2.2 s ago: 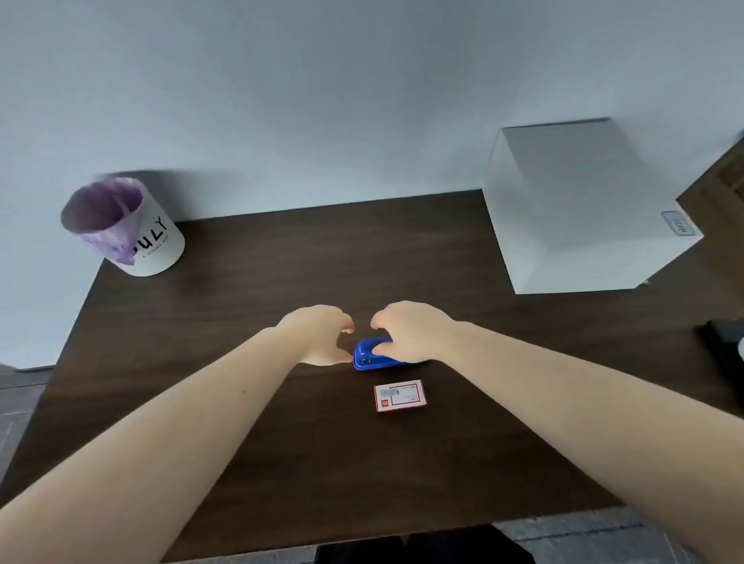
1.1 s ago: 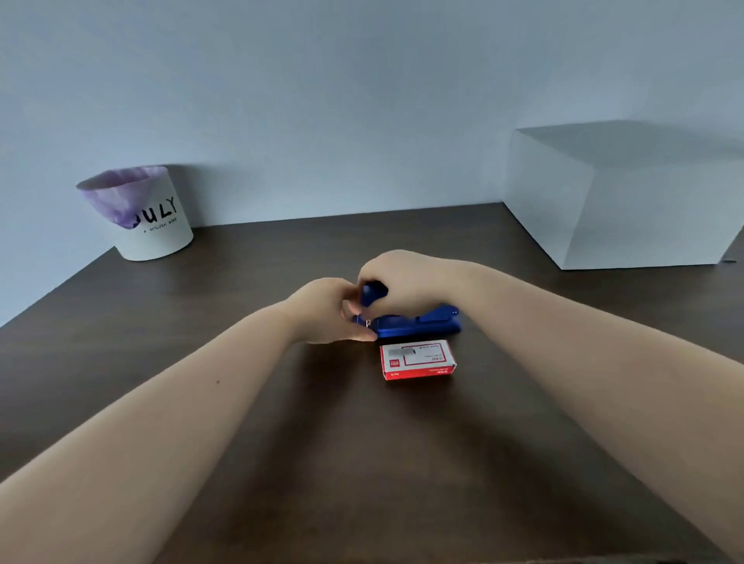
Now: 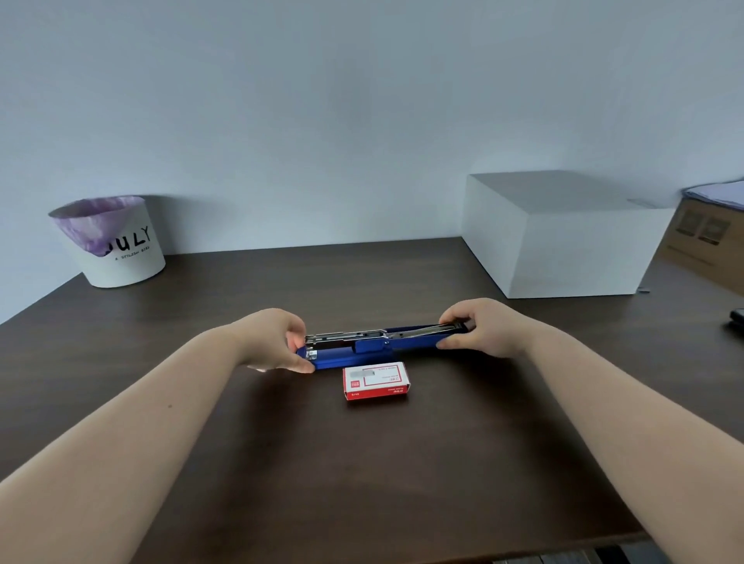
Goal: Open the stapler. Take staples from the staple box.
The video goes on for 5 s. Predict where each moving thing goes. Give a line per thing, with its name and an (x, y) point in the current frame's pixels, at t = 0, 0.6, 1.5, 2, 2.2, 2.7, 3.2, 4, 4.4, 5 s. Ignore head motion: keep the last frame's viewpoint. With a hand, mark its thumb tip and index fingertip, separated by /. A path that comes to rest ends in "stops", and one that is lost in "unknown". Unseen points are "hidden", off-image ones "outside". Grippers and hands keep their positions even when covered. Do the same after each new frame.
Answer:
blue stapler: (355, 350) (376, 353) (391, 346) stops
red and white staple box: (375, 380) (375, 380) (375, 378) (353, 356) (346, 351) (345, 361) (354, 340) (360, 322) stops
left hand: (313, 369)/(299, 355) (355, 355)/(353, 348) (373, 393)/(361, 368) (347, 369)/(341, 351) (337, 367)/(331, 350) (345, 378)/(340, 347) (362, 354)/(362, 321) (359, 338)/(380, 297) stops
right hand: (437, 345)/(437, 332) (410, 329)/(407, 315) (377, 360)/(379, 362) (383, 359)/(371, 338) (380, 362)/(369, 341) (381, 353)/(367, 360) (379, 348)/(359, 357) (376, 357)/(360, 341) (377, 353)/(369, 339) (385, 341)/(374, 331)

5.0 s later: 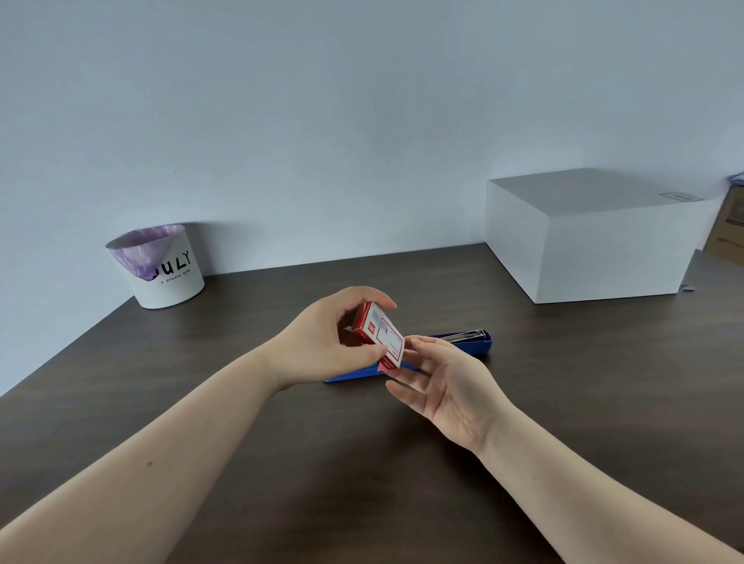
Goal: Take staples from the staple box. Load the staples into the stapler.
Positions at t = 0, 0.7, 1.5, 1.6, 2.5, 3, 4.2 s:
blue stapler: (413, 347) (413, 347) (413, 347) (413, 347) (413, 347) (316, 352) (331, 357)
red and white staple box: (380, 335) (359, 392) (368, 399) stops
small silver strip of staples: hidden (404, 349) (429, 328) (428, 327) (354, 322) (341, 347) (349, 348)
left hand: (381, 347)/(394, 307) (364, 410)/(359, 376) (369, 414)/(368, 378) (369, 407)/(368, 373) (340, 344)/(336, 326) (337, 373)/(331, 353) (342, 380)/(338, 358)
right hand: (406, 351)/(395, 342) (409, 354)/(405, 340) (428, 335)/(426, 325) (426, 337)/(420, 320) (351, 331)/(349, 316) (344, 347)/(339, 345) (356, 351)/(347, 347)

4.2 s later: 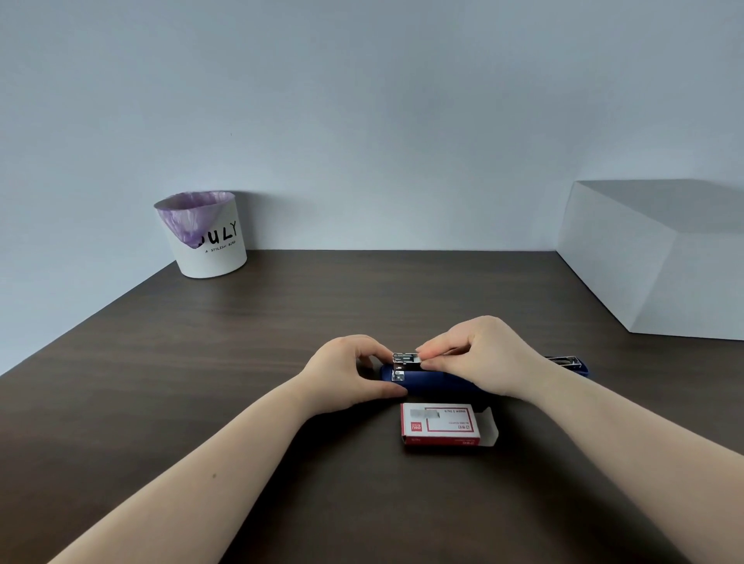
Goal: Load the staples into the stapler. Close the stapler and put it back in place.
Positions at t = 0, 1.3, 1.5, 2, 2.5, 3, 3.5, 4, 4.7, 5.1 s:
blue stapler: (428, 378) (441, 374) (442, 373) (453, 385) (446, 383) (456, 384) stops
red and white staple box: (439, 424) (439, 424) (439, 424) (439, 424) (439, 424) (439, 424) (442, 414) (432, 392) (432, 403) (429, 402)
left hand: (405, 393)/(399, 365) (406, 389)/(395, 365) (404, 386)/(394, 362) (411, 384)/(395, 369) (405, 387)/(397, 363) (391, 369)/(377, 369) (438, 434)/(425, 392) (428, 425)/(412, 380) (429, 444)/(415, 395) (420, 438)/(414, 390)
right hand: (425, 361)/(414, 355) (461, 344)/(462, 342) (478, 382)/(482, 369) (539, 351)/(540, 328) (407, 357)/(402, 354) (425, 345)/(415, 311) (474, 357)/(465, 359) (473, 385)/(450, 397) (458, 378)/(436, 387) (453, 375)/(446, 398)

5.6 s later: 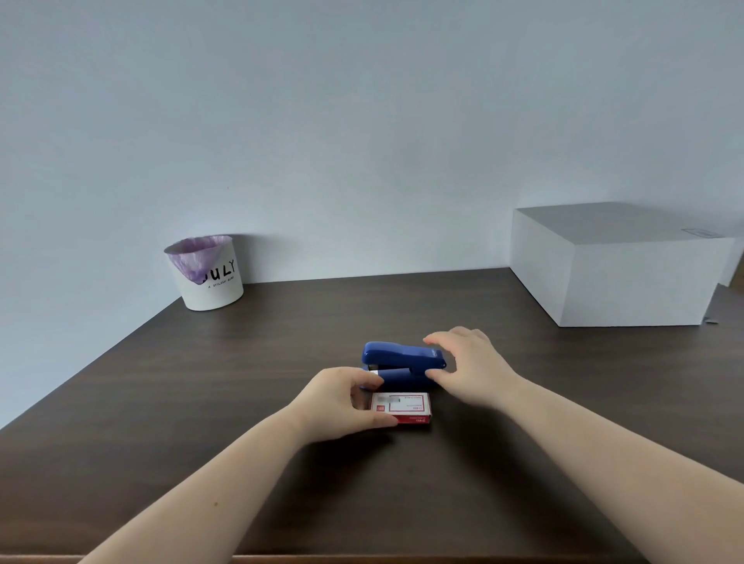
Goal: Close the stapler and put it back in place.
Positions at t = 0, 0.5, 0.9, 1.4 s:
blue stapler: (403, 363) (405, 365) (424, 322) (480, 273)
left hand: (393, 413)/(385, 381) (365, 359)/(352, 379) (370, 311)/(361, 329) (417, 294)/(411, 305)
right hand: (430, 366)/(426, 339) (426, 364)/(421, 351) (438, 331)/(445, 325) (490, 286)/(495, 277)

